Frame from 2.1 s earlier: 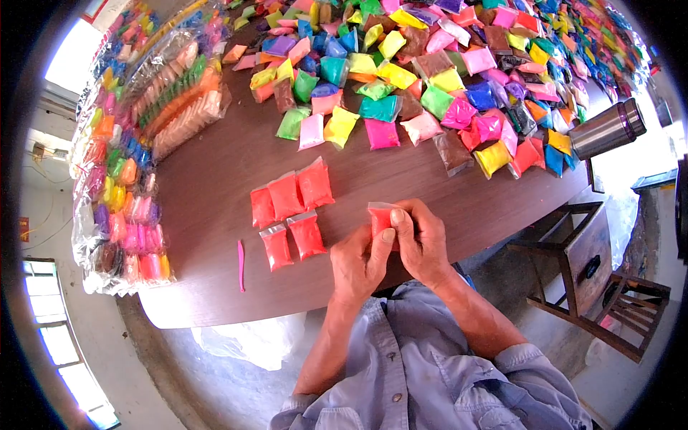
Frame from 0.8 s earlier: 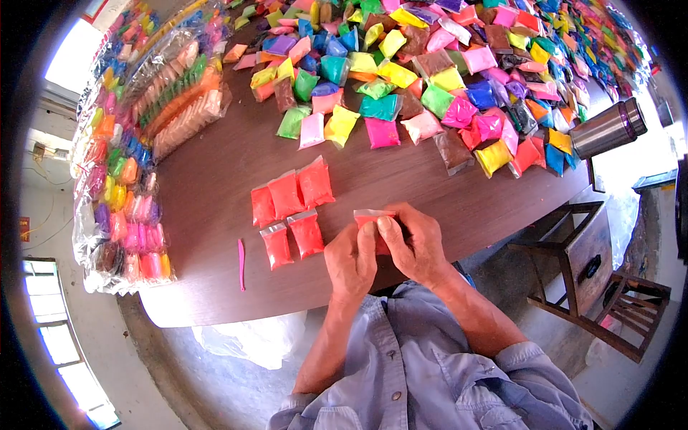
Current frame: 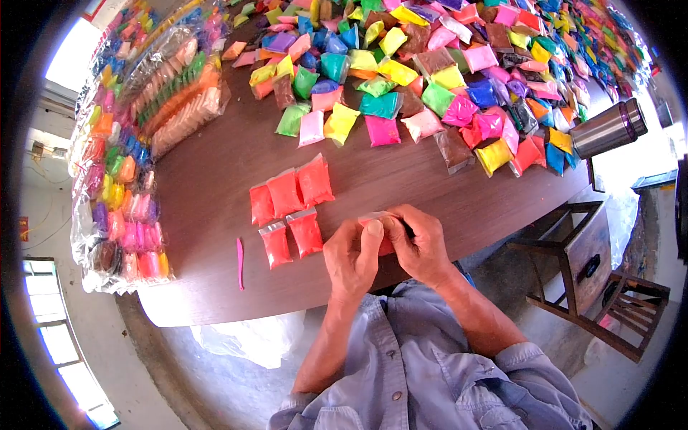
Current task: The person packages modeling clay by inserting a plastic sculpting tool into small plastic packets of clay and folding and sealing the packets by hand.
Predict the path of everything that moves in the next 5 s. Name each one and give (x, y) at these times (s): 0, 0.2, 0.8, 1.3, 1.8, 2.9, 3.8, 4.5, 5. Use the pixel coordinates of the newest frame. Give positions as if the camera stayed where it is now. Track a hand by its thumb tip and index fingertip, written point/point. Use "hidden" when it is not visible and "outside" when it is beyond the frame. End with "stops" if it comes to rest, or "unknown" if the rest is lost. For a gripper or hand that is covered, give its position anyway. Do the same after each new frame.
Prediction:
red clay packet: (380, 233) (378, 234) (382, 228) (384, 222) (386, 221) (384, 212) (383, 232) (386, 236) (392, 223)
left hand: (372, 223)/(373, 228) (368, 222)/(369, 223) (376, 222)/(375, 228) (376, 223)/(376, 235) (378, 224)/(374, 236) (373, 223)/(364, 235) (376, 226)/(373, 221) (372, 224)/(372, 216) (377, 216)/(374, 205)
right hand: (386, 220)/(386, 218) (385, 219)/(384, 218) (390, 215)/(387, 215) (391, 218)/(387, 208) (393, 216)/(388, 205) (397, 210)/(387, 198) (390, 222)/(385, 219) (396, 218)/(392, 218) (398, 205)/(396, 197)

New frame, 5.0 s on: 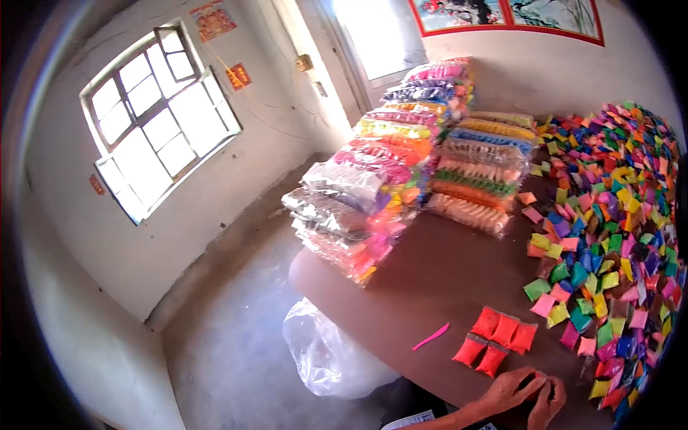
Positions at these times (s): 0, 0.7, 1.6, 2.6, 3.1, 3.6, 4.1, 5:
left hand: (539, 379)/(538, 373) (537, 380)/(533, 378) (537, 380)/(530, 382) (538, 383)/(528, 384) (539, 378)/(532, 381) stops

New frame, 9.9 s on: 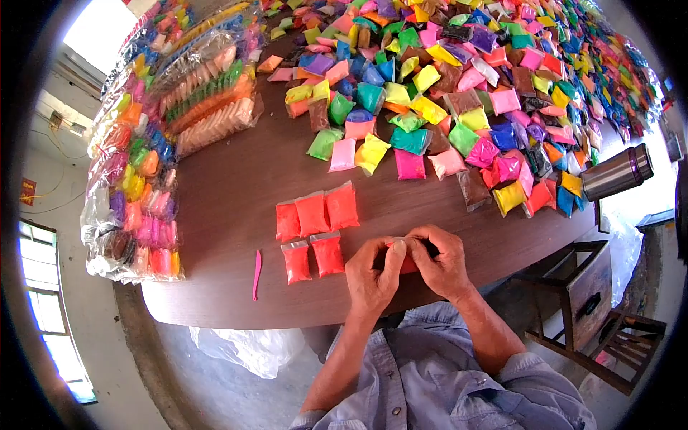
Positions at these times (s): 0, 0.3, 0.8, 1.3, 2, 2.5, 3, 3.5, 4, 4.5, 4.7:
red clay packet: (405, 255) (400, 255) (402, 248) (408, 244) (406, 239) (410, 233) (457, 219) (453, 217) (450, 219) (447, 225) (447, 224)
left hand: (394, 244)/(395, 241) (392, 244)/(388, 245) (396, 244)/(393, 248) (407, 246)/(397, 247) (406, 245)/(393, 251) (406, 240)/(398, 246) (454, 225)/(441, 226) (452, 220)/(439, 224) (445, 216)/(437, 220) stops
right hand: (411, 240)/(408, 237) (405, 242)/(406, 237) (412, 236)/(410, 234) (414, 235)/(414, 228) (414, 235)/(414, 223) (418, 234)/(416, 224) (462, 222)/(454, 209) (461, 219)/(455, 209) (462, 219)/(452, 213) stops

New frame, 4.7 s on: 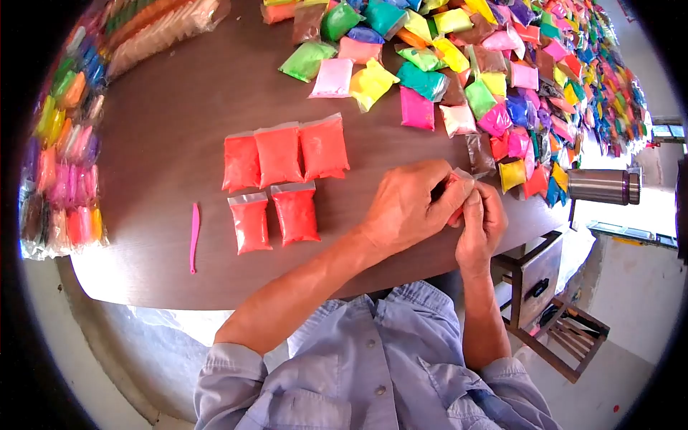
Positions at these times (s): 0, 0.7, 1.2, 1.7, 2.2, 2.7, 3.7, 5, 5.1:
red clay packet: (458, 195) (464, 189) (466, 187) (470, 183) (475, 182) (469, 185) (460, 190) (456, 194) (455, 194)
left hand: (462, 185)/(451, 182) (469, 190)/(446, 191) (467, 192)/(444, 193) (465, 193)/(441, 195) (467, 198)/(441, 199) (469, 194)/(443, 196) (465, 186)/(453, 187) (462, 182)/(455, 184) (461, 183)/(454, 184)
right hand: (472, 192)/(460, 183) (480, 188)/(467, 181) (483, 188)/(468, 182) (486, 187)/(471, 175) (494, 186)/(480, 175) (484, 190)/(476, 168) (477, 191)/(468, 181) (470, 193)/(467, 186) (470, 194)/(467, 187)

